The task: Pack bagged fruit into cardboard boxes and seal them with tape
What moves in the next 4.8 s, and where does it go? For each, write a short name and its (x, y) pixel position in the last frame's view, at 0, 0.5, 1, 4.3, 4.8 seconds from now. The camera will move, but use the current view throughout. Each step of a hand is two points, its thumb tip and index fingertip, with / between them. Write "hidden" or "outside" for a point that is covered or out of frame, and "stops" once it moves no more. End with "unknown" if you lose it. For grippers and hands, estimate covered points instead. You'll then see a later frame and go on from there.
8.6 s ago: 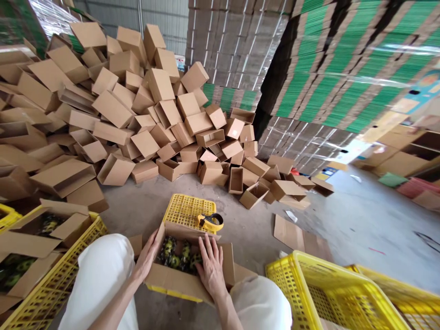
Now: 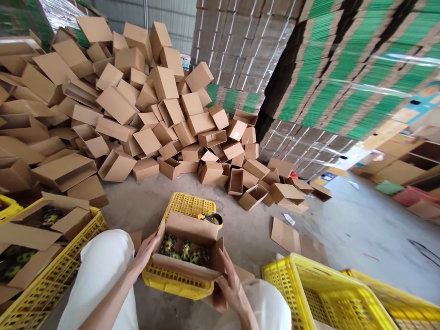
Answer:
right hand: (221, 277)/(221, 248) (206, 266)/(208, 261) (214, 270)/(208, 268) unknown

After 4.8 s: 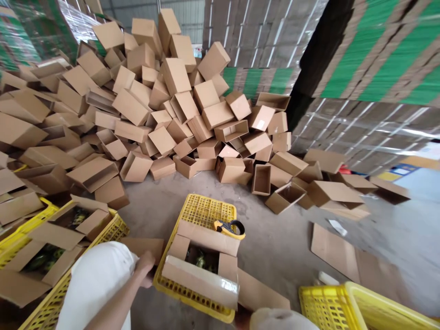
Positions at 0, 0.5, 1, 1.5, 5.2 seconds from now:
cardboard box of bagged fruit: (202, 264) (201, 268) (199, 269) (198, 271) (200, 278)
left hand: (160, 258)/(155, 259) (177, 228)/(182, 230) (178, 255)/(180, 259) (167, 250)/(171, 234) (172, 243)/(176, 237)

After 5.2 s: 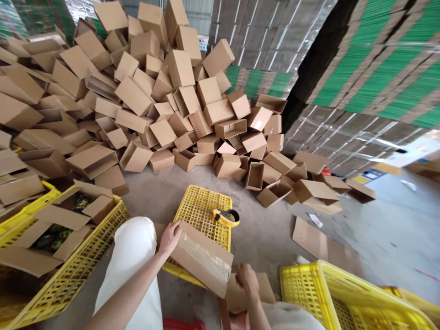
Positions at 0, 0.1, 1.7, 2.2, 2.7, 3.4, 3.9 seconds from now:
left hand: (179, 227)/(182, 222) (179, 227)/(182, 222) (186, 255)/(181, 226) (167, 237)/(166, 219) (170, 231)/(176, 225) (178, 235)/(182, 230) (180, 241)/(182, 236)
right hand: (236, 255)/(237, 257) (237, 248)/(235, 250) (215, 266)/(227, 245) (241, 263)/(246, 241) (239, 268)/(231, 253) (235, 293)/(229, 265) (229, 265)/(226, 252)

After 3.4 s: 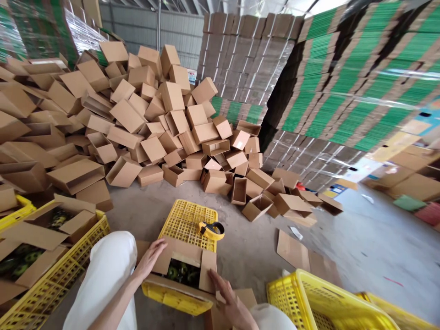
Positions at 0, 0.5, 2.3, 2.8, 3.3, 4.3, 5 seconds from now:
left hand: (162, 244)/(166, 241) (164, 250)/(166, 246) (156, 243)/(161, 234) (161, 240)/(162, 235) (162, 242)/(166, 237) (163, 248)/(170, 237) (155, 241)/(157, 248)
right hand: (216, 299)/(211, 272) (211, 271)/(208, 259) (210, 261)/(212, 247) (214, 285)/(213, 263) (211, 271)/(221, 257) (196, 278)/(195, 281) (208, 281)/(199, 277)

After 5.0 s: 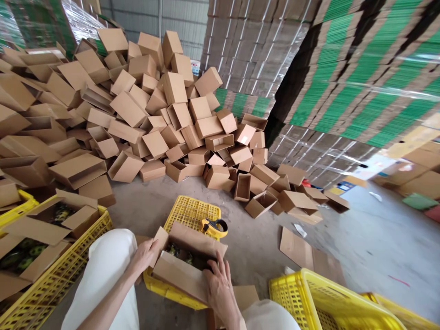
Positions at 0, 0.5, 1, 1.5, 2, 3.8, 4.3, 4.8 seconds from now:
cardboard box of bagged fruit: (187, 263) (191, 272) (189, 266) (188, 273) (188, 269) (189, 270) (188, 274) (187, 267)
right hand: (212, 282)/(203, 277) (218, 293)/(208, 301) (226, 279)/(235, 264) unknown

